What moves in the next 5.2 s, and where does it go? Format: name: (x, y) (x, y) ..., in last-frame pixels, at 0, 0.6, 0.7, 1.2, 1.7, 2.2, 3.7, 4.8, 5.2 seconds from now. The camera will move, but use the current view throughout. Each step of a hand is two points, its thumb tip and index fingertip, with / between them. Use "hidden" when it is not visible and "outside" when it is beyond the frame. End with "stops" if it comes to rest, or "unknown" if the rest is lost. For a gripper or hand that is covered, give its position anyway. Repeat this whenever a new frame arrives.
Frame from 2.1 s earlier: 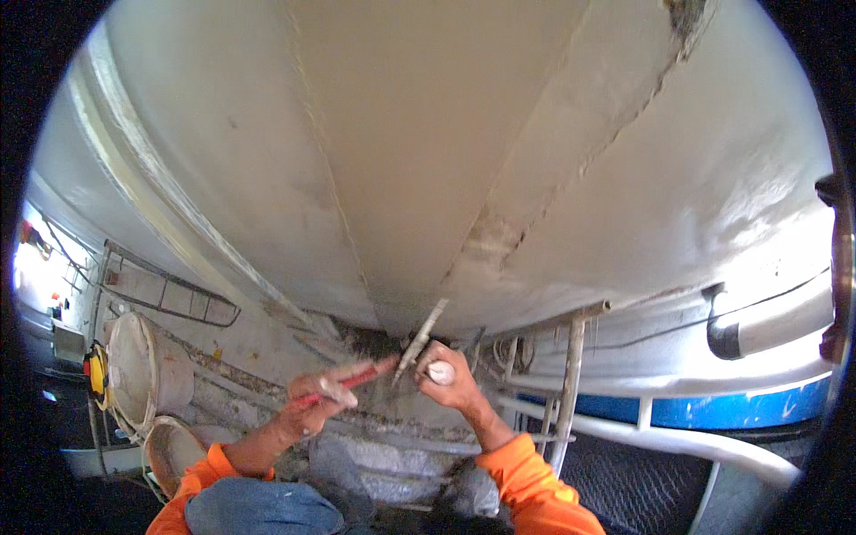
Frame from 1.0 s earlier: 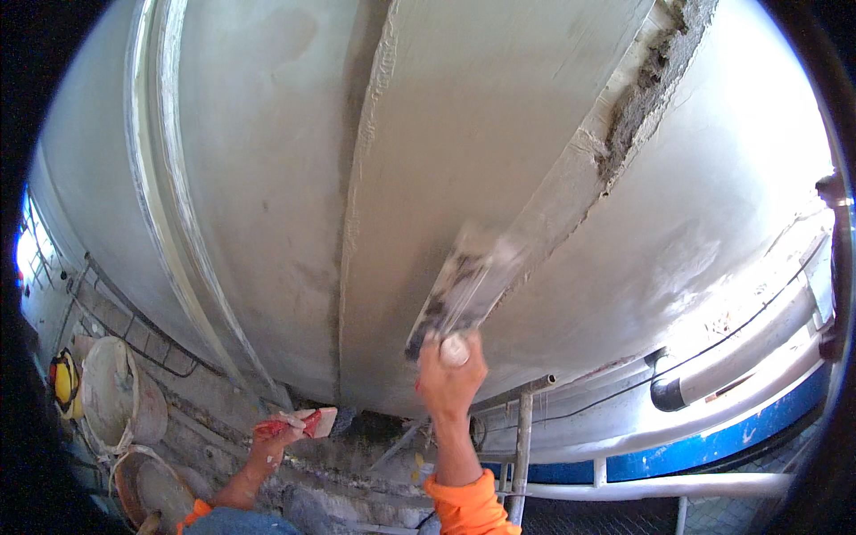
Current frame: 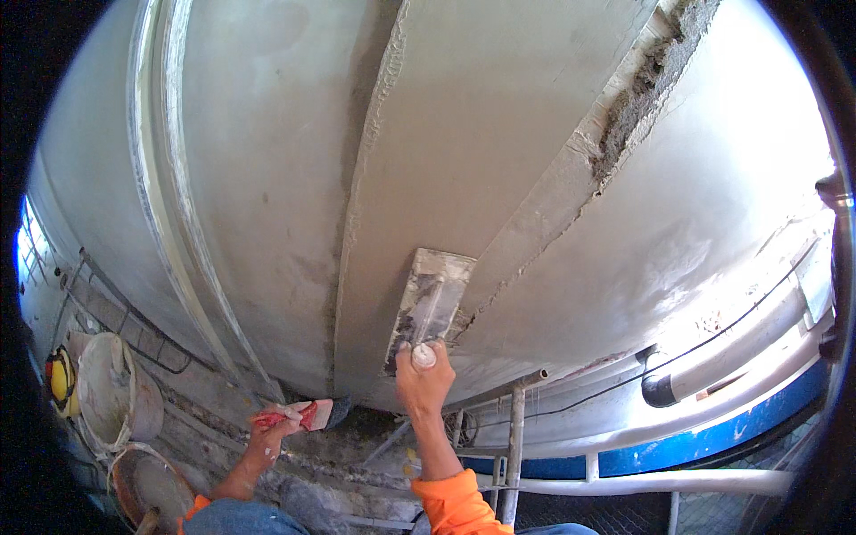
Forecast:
steel finishing trowel with red handle: (431, 313) (385, 359) (362, 384) (370, 396) (523, 288) (512, 268) (437, 358) (455, 349) (423, 356)
red-handled paintbrush: (302, 416) (283, 411) (267, 400) (331, 423) (342, 449) (336, 449) (326, 423) (327, 456) (313, 462)
left hand: (293, 422)/(295, 418) (277, 416)/(281, 405) (255, 406)/(259, 398) (312, 470)/(325, 441) (338, 466)/(348, 464) (334, 467)/(343, 462) (321, 441)/(329, 436) (327, 473)/(333, 469) (310, 478)/(317, 473)
right hand: (408, 338)/(418, 348) (373, 386)/(389, 379) (351, 403)/(367, 393) (364, 413)/(367, 414) (520, 304)/(527, 310) (504, 279)/(510, 282) (434, 366)/(441, 369) (447, 356)/(455, 354) (421, 360)/(425, 359)

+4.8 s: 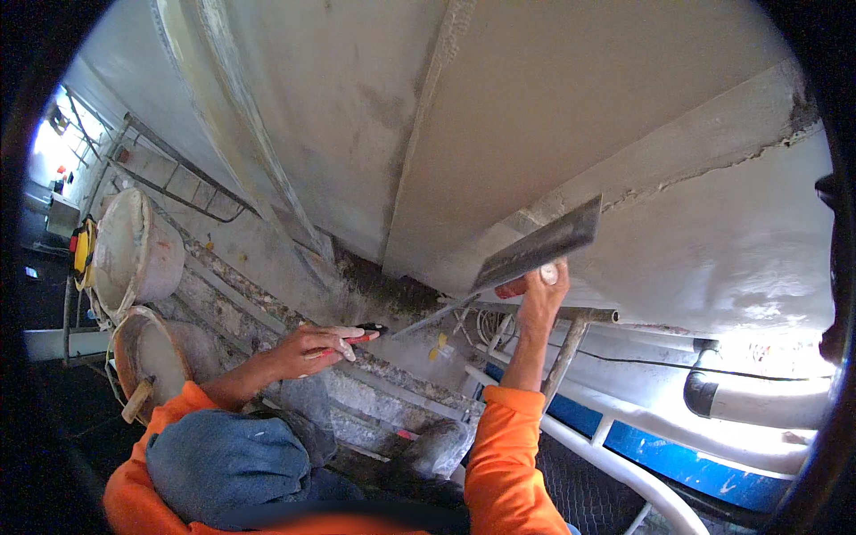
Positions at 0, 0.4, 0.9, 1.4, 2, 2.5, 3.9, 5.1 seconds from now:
steel finishing trowel with red handle: (538, 251) (496, 247) (507, 239) (533, 226) (586, 200) (663, 161) (611, 307) (524, 198)
red-handled paintbrush: (348, 341) (329, 344) (324, 344) (328, 345) (328, 344) (332, 345) (375, 349) (340, 336)
left hand: (342, 361)/(349, 359) (321, 362)/(329, 359) (317, 362)/(325, 359) (320, 360)/(328, 359) (322, 361)/(332, 361) (327, 362)/(332, 361) (372, 371)/(387, 369) (335, 354)/(340, 349)
right hand: (527, 257)/(536, 257) (492, 251)/(498, 251) (498, 240)/(507, 232) (521, 224)/(534, 216) (569, 202)/(580, 196) (642, 160)/(654, 169) (604, 315)/(612, 321) (471, 229)/(488, 237)

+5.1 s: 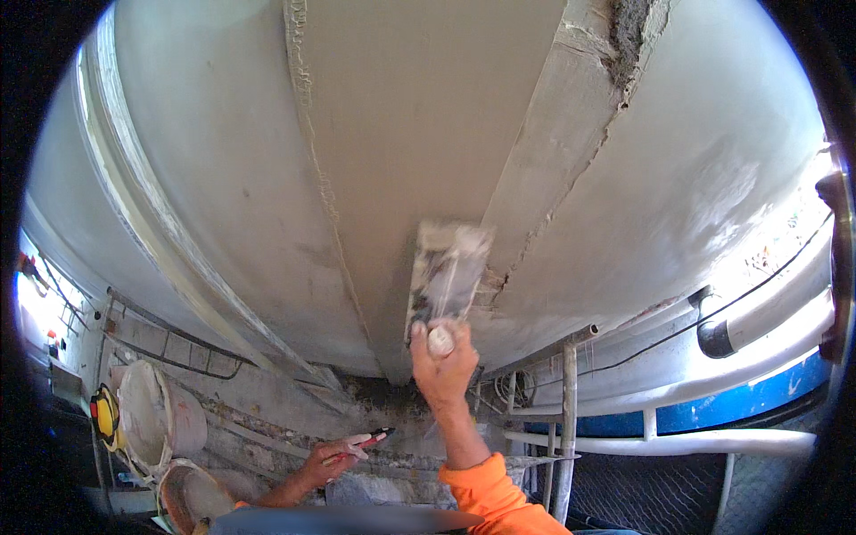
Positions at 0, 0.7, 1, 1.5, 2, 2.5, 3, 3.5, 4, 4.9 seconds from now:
steel finishing trowel with red handle: (447, 285) (439, 299) (437, 282) (439, 286) (426, 302) (437, 305) (449, 299) (449, 295) (461, 243) (414, 342)
red-handled paintbrush: (358, 445) (350, 450) (354, 447) (356, 448) (353, 446) (351, 448) (353, 449) (350, 447) (355, 440) (332, 431)
left hand: (360, 461)/(362, 456) (349, 465)/(355, 460) (351, 462)/(356, 456) (354, 463)/(357, 458) (357, 464)/(361, 457) (354, 462)/(360, 456) (356, 463)/(360, 459) (350, 458)/(356, 452) (357, 455)/(362, 452) (332, 443)/(337, 438)
right hand: (416, 327)/(432, 327) (416, 335)/(428, 337) (415, 316)/(430, 315) (419, 320)/(430, 321) (412, 331)/(423, 332) (419, 335)/(428, 338) (425, 334)/(437, 336) (426, 326)/(440, 325) (435, 286)/(450, 290) (408, 364)/(420, 364)

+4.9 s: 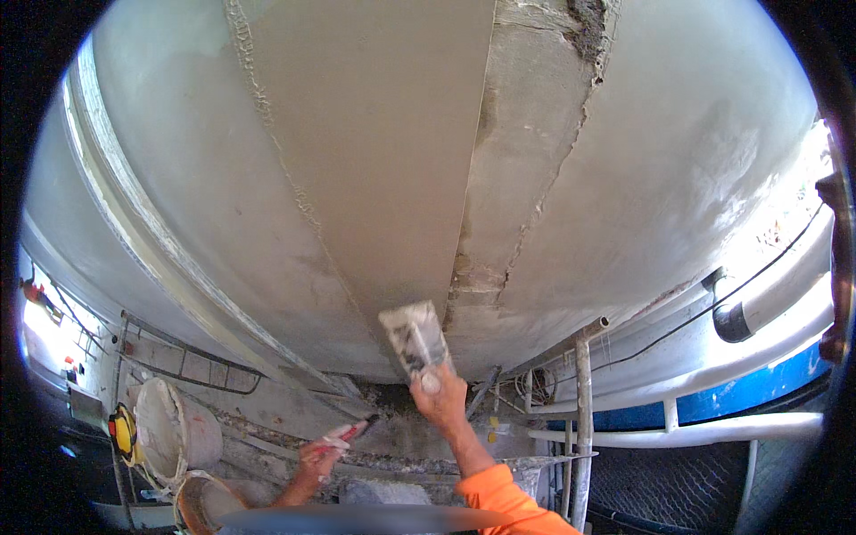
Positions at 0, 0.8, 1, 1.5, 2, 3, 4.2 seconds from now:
steel finishing trowel with red handle: (417, 346) (469, 380) (604, 290) (614, 217) (540, 151) (518, 195) (495, 357)
red-handled paintbrush: (342, 439) (399, 437) (404, 449) (390, 442) (378, 448) (371, 449) (399, 449)
left hand: (343, 450)/(347, 445) (399, 470)/(408, 466) (407, 465)/(415, 464) (392, 461)/(398, 458) (382, 466)/(388, 460) (377, 466)/(383, 460) (405, 463)/(417, 460)
right hand: (412, 368)/(424, 368) (471, 393)/(478, 397) (607, 324)/(608, 316) (591, 245)/(599, 225) (525, 198)/(530, 174) (503, 221)/(517, 199) (495, 367)/(495, 363)

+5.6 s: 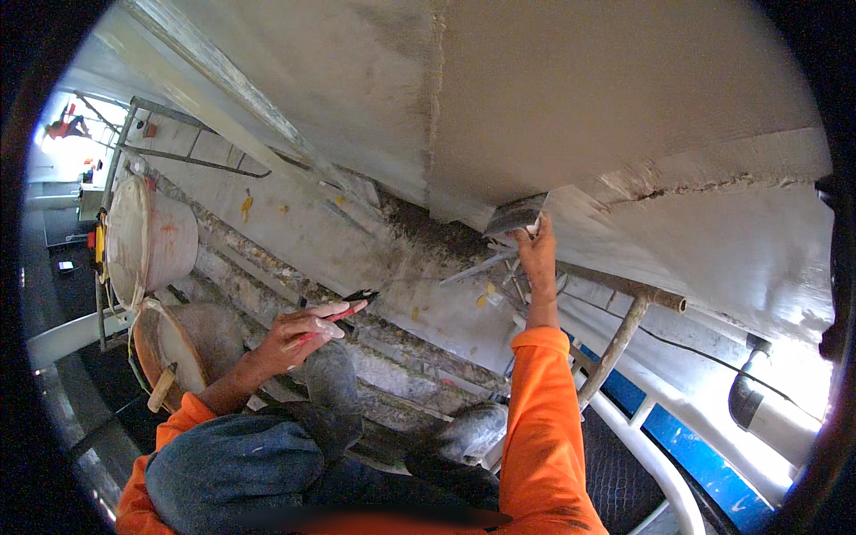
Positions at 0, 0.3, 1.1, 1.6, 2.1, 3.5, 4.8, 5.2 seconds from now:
steel finishing trowel with red handle: (518, 218) (516, 217) (557, 205) (716, 199) (469, 292) (544, 207) (479, 227) (422, 260)
red-handled paintbrush: (338, 314) (337, 315) (349, 317) (354, 323) (399, 293) (331, 297) (315, 302) (340, 270)
left hand: (329, 338)/(334, 335) (330, 339)/(336, 336) (342, 343)/(351, 339) (349, 343)/(357, 342) (386, 318)/(391, 317) (319, 316)/(328, 315) (304, 321)/(310, 316) (338, 285)/(346, 280)
right hand: (514, 226)/(527, 212) (513, 224)/(532, 207) (546, 224)/(562, 207) (671, 236)/(685, 210) (479, 299)/(484, 292) (503, 235)/(513, 247) (460, 252)/(473, 253) (427, 293)/(431, 288)

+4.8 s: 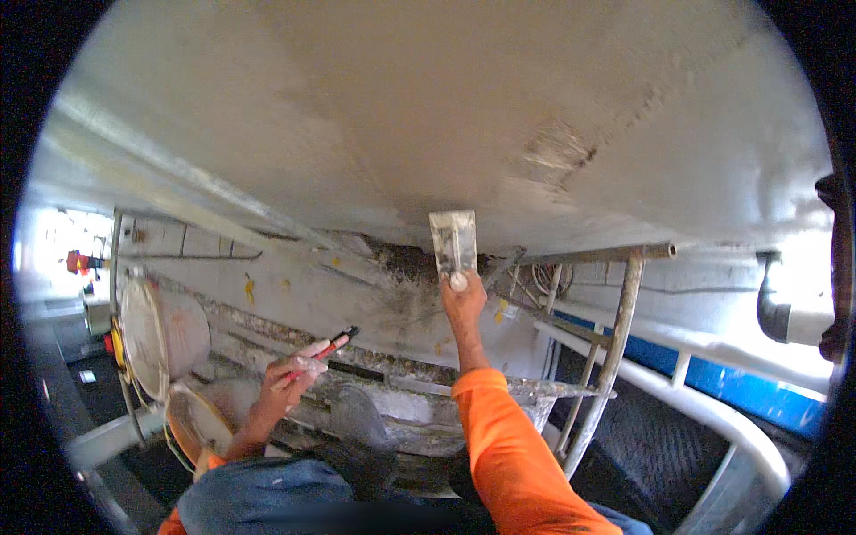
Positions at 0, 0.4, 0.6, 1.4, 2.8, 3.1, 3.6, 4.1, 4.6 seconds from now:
steel finishing trowel with red handle: (455, 246) (408, 291) (439, 289) (477, 237) (514, 151) (513, 79) (423, 286) (501, 291) (527, 186)
red-handled paintbrush: (321, 353) (335, 319) (372, 327) (332, 343) (336, 345) (334, 346) (346, 320) (382, 326) (349, 326)
left hand: (317, 372)/(320, 367) (337, 333)/(342, 326) (371, 340)/(381, 337) (334, 354)/(339, 347) (338, 357)/(345, 348) (341, 356)/(349, 348) (343, 333)/(351, 322) (372, 325)/(378, 316) (344, 330)/(349, 318)
right hand: (445, 275)/(457, 272) (421, 320)/(424, 314) (438, 307)/(442, 300) (464, 255)/(468, 247) (468, 226)/(482, 207) (463, 200)/(478, 170) (460, 353)/(449, 334) (453, 354)/(449, 337) (479, 223)/(490, 218)

